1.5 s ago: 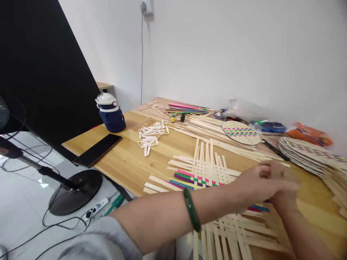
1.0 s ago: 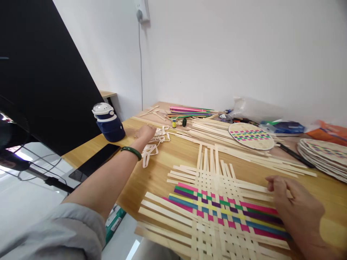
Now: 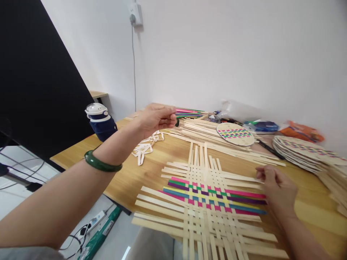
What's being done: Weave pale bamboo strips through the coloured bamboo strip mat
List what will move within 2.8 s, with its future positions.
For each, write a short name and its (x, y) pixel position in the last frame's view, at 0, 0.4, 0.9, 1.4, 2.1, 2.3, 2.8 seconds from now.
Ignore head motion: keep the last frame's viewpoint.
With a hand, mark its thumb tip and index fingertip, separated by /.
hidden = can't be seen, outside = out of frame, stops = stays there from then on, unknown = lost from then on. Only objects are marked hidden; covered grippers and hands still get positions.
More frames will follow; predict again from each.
left hand: (176, 111)/(174, 115) (231, 192)/(218, 199) outside outside outside outside outside
right hand: (265, 167)/(258, 170) (234, 210)/(215, 187) outside outside outside outside outside

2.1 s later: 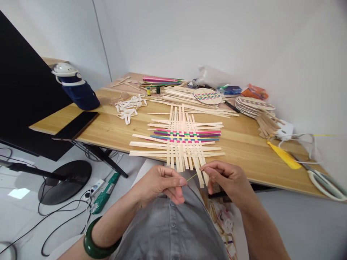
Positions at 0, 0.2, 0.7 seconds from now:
right hand: (204, 169)/(201, 173) (206, 165)/(203, 170) (192, 182)/(182, 180)

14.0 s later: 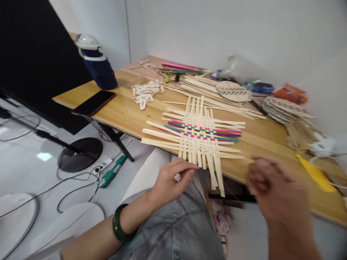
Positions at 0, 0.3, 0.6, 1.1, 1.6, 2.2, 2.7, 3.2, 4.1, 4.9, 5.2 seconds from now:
left hand: (194, 171)/(200, 169) (208, 162)/(213, 155) (213, 155)/(215, 160) (180, 110)/(183, 110) (183, 99)/(186, 98) (154, 78)/(157, 80) (131, 69)/(135, 73) (132, 82)/(134, 88) (131, 97)/(136, 99) (201, 139)/(196, 122) (203, 141)/(198, 123)
right hand: (249, 160)/(243, 158) (222, 161)/(216, 162) (216, 170)/(209, 174) (308, 175)/(298, 178) (319, 121)/(325, 128) (238, 58)/(238, 61) (156, 68)/(151, 68) (186, 89)/(182, 92) (221, 114)/(216, 115) (239, 126)/(231, 129) (234, 115)/(229, 117)

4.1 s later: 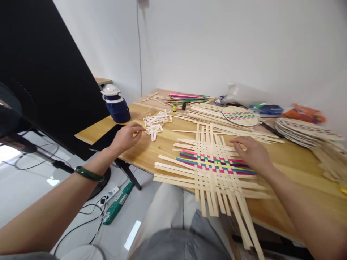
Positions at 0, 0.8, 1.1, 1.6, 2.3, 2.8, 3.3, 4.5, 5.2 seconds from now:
long pale bamboo strip: (202, 132) (202, 132) (202, 132) (207, 133) (214, 130) (222, 129) (287, 146) (287, 206) (307, 204)
left hand: (143, 132)/(147, 132) (216, 172)/(208, 151) (218, 175)/(210, 153) (221, 174)/(210, 152) (221, 175)/(210, 152) unknown
right hand: (234, 144)/(228, 144) (256, 155)/(247, 158) (248, 143)/(242, 145) (221, 135)/(223, 135) (222, 134)/(224, 134) (228, 131)/(227, 132) (247, 132)/(243, 134) (249, 168)/(243, 179) (279, 180)/(271, 192)

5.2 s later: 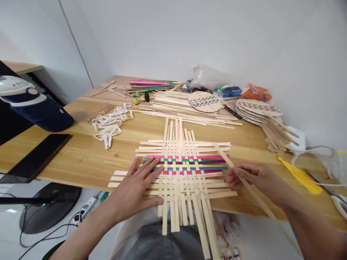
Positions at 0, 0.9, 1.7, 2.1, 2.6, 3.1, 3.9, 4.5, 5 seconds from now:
woven bamboo mat with coloured stripes: (180, 166) (177, 159) (174, 159) (178, 160) (185, 169) (178, 161) (178, 161) (178, 161) (180, 166)
long pale bamboo strip: (252, 192) (246, 185) (240, 180) (243, 172) (240, 163) (225, 140) (235, 146) (233, 145) (244, 146)
left hand: (163, 201)/(165, 168) (172, 198)/(163, 167) (141, 168)/(140, 158) (145, 176)/(146, 171) (153, 205)/(157, 199) (147, 179)/(152, 177) (160, 119)/(166, 118) (180, 139)/(181, 130) (185, 156)/(182, 140)
right hand: (232, 170)/(228, 180) (226, 166)/(222, 174) (219, 156)/(216, 164) (218, 147)/(218, 152) (214, 143)/(217, 148) (208, 130)/(208, 134) (212, 127)/(209, 130) (212, 127)/(209, 130) (220, 128)/(215, 128)

